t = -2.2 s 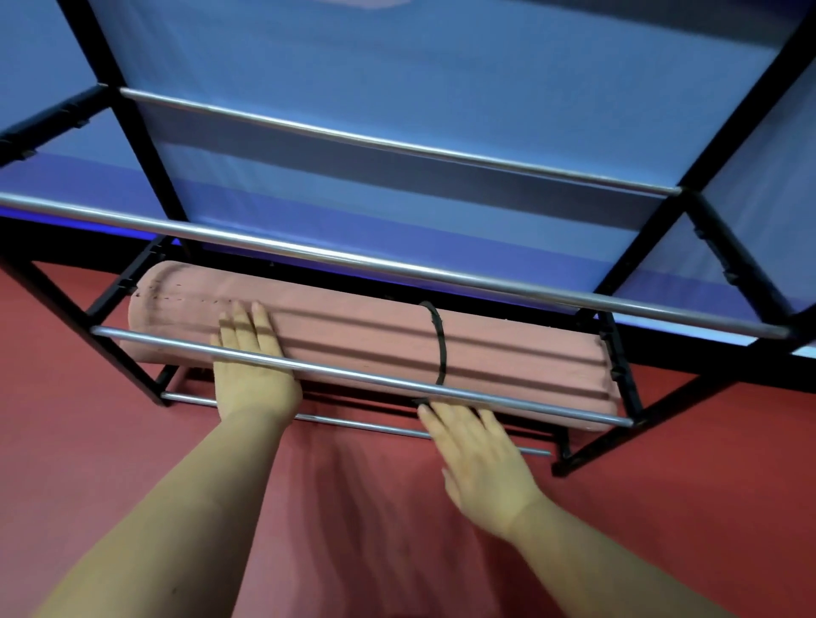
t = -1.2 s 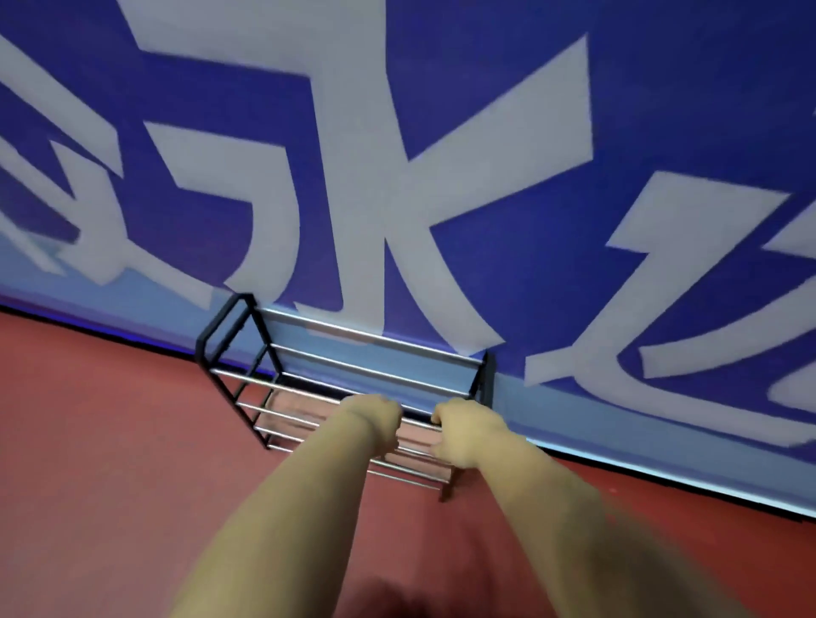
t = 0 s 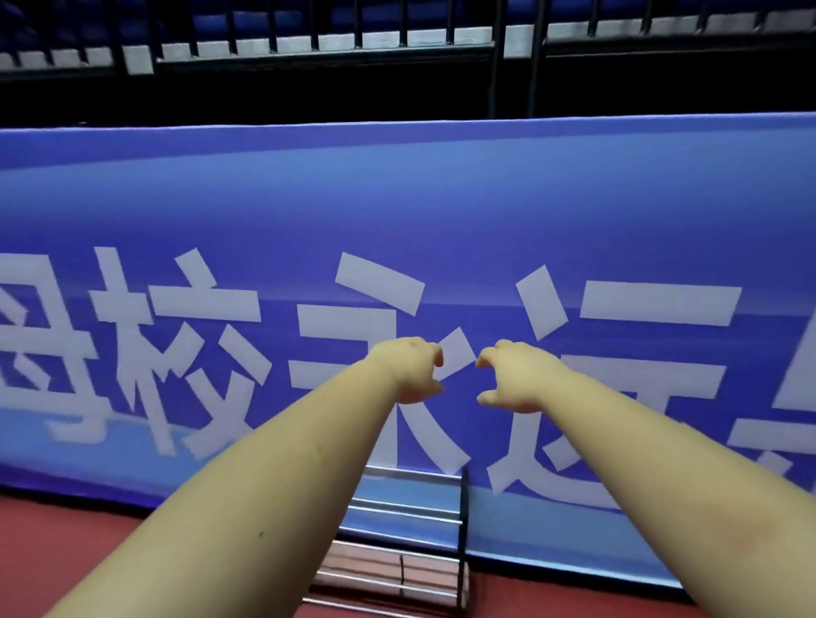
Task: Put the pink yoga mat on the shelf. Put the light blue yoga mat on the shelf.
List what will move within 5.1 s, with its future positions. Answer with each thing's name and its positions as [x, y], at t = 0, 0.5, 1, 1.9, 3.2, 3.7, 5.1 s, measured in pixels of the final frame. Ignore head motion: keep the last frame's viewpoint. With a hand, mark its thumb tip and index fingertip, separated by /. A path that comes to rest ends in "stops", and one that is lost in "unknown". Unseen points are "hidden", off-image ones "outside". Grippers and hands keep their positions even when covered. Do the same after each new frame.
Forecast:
left hand: [444, 380]/[440, 353] [227, 616]/[254, 553] unknown
right hand: [477, 392]/[475, 357] outside unknown

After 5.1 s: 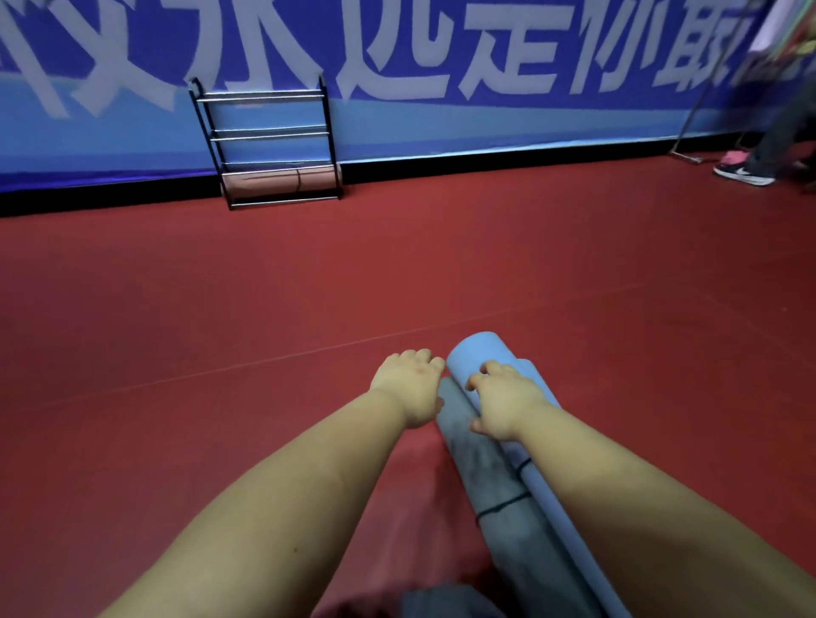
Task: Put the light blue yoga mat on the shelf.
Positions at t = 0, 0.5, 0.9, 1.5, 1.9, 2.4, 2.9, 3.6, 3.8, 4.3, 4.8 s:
light blue rolled yoga mat: [529, 456] [581, 483] [574, 475] [583, 486] [377, 449] [245, 501] [255, 529] [257, 532] [241, 508] [161, 412] [146, 177]
left hand: [444, 394]/[441, 362] [550, 476]/[568, 432] [519, 447]/[566, 402] [487, 474]/[499, 410] [303, 502]/[308, 410] [210, 542]/[203, 469] [237, 570]/[223, 496] [223, 577]/[214, 499] [205, 559]/[195, 476] [96, 479]/[48, 339] [60, 261]/outside
right hand: [464, 420]/[465, 380] [556, 514]/[589, 453] [546, 495]/[597, 434] [532, 497]/[546, 421] [361, 490]/[350, 398] [253, 535]/[227, 463] [280, 558]/[260, 485] [330, 570]/[323, 482] [313, 518]/[295, 443] [344, 468]/[323, 330] [328, 284]/[284, 131]

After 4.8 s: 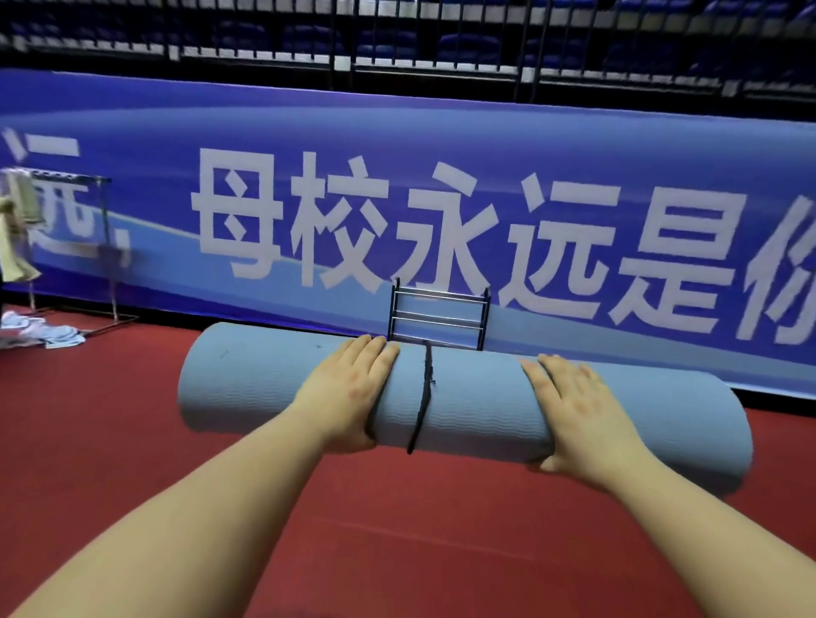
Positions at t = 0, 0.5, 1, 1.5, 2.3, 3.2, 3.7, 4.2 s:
light blue rolled yoga mat: [459, 401] [476, 264] [460, 79] [468, 114] [499, 168] [554, 212] [559, 228] [561, 242]
left hand: [381, 434]/[396, 335] [416, 292]/[424, 222] [399, 91]/[412, 33] [415, 129]/[429, 86] [467, 180]/[473, 155] [530, 223]/[528, 210] [537, 237]/[536, 227] [543, 248]/[541, 241]
right hand: [549, 511]/[535, 380] [556, 329]/[541, 251] [549, 135]/[540, 70] [533, 153]/[532, 112] [532, 189]/[531, 166] [572, 218]/[570, 198] [576, 234]/[574, 217] [579, 247]/[576, 233]

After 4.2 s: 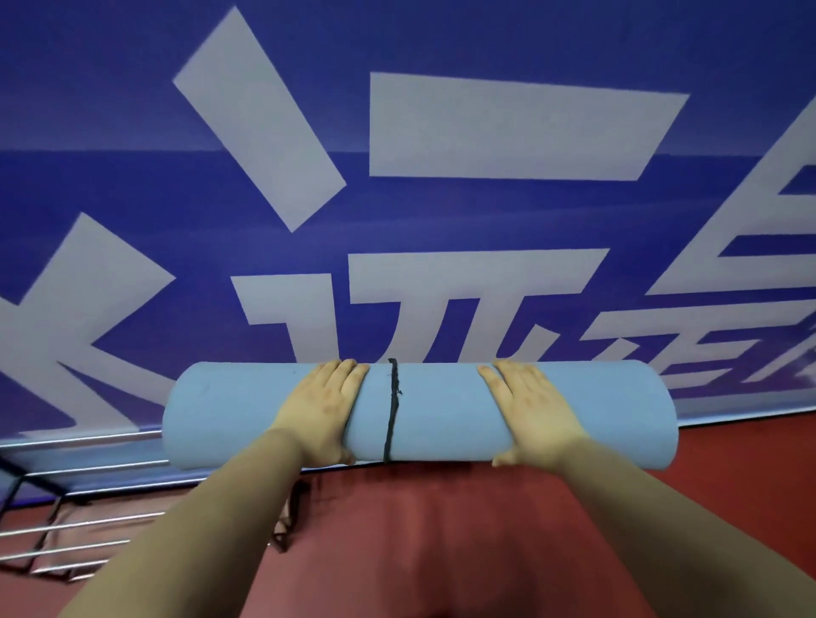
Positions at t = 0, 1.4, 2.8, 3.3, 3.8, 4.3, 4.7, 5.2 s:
light blue rolled yoga mat: [421, 412] [420, 473] [335, 484] [318, 489] [315, 489] [319, 490] [319, 493] [308, 497]
left hand: [344, 478]/[350, 381] [387, 493]/[386, 445] [302, 499]/[299, 457] [329, 497]/[330, 458] [324, 500]/[329, 460] [320, 498]/[324, 460] stops
right hand: [484, 454]/[479, 355] [460, 512]/[456, 458] [363, 496]/[358, 451] [350, 503]/[346, 456] [367, 506]/[363, 455] [362, 501]/[358, 455] [365, 508]/[362, 460] [362, 511]/[359, 464]

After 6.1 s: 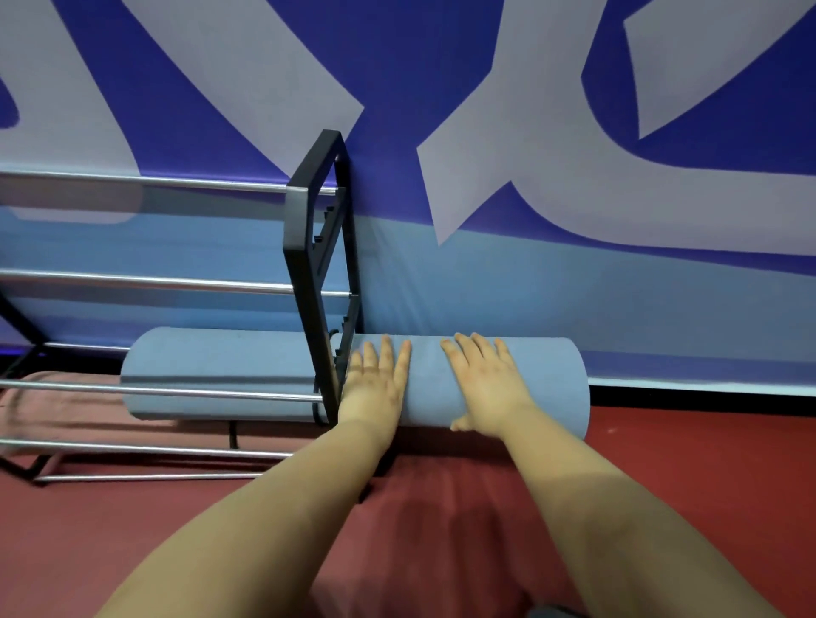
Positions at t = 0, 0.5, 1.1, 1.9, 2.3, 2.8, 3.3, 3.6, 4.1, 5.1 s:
light blue rolled yoga mat: [357, 380] [351, 382] [348, 384] [287, 377] [240, 373] [239, 372] [254, 373] [260, 376] [232, 383] [155, 366]
left hand: [393, 386]/[408, 334] [318, 507]/[343, 481] [220, 422]/[247, 372] [228, 393]/[235, 326] [161, 440]/[180, 352] [171, 433]/[190, 353] [181, 389]/[193, 331] [189, 424]/[188, 337] [154, 399]/[167, 338] [76, 387]/[74, 322]
right hand: [450, 419]/[445, 331] [344, 464]/[361, 428] [284, 458]/[283, 388] [267, 439]/[265, 339] [273, 446]/[258, 344] [279, 421]/[258, 351] [273, 400]/[234, 340] [282, 439]/[261, 360] [255, 450]/[258, 363] [174, 407]/[159, 330]

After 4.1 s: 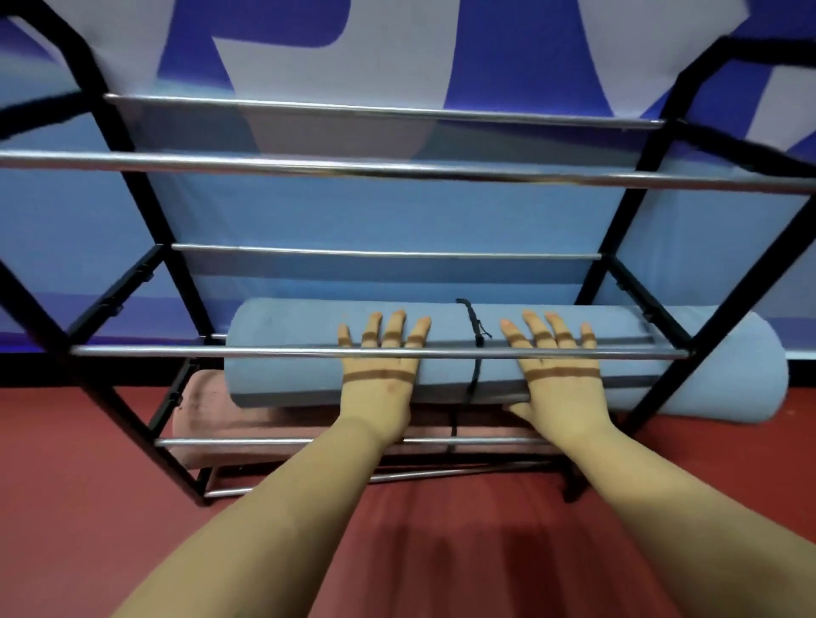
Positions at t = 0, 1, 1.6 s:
light blue rolled yoga mat: [497, 357] [403, 342] [393, 346]
left hand: [398, 381]/[424, 307] [309, 370]/[322, 291] [303, 388]/[330, 308]
right hand: [514, 436]/[507, 336] [412, 391]/[409, 300] [406, 407]/[389, 359]

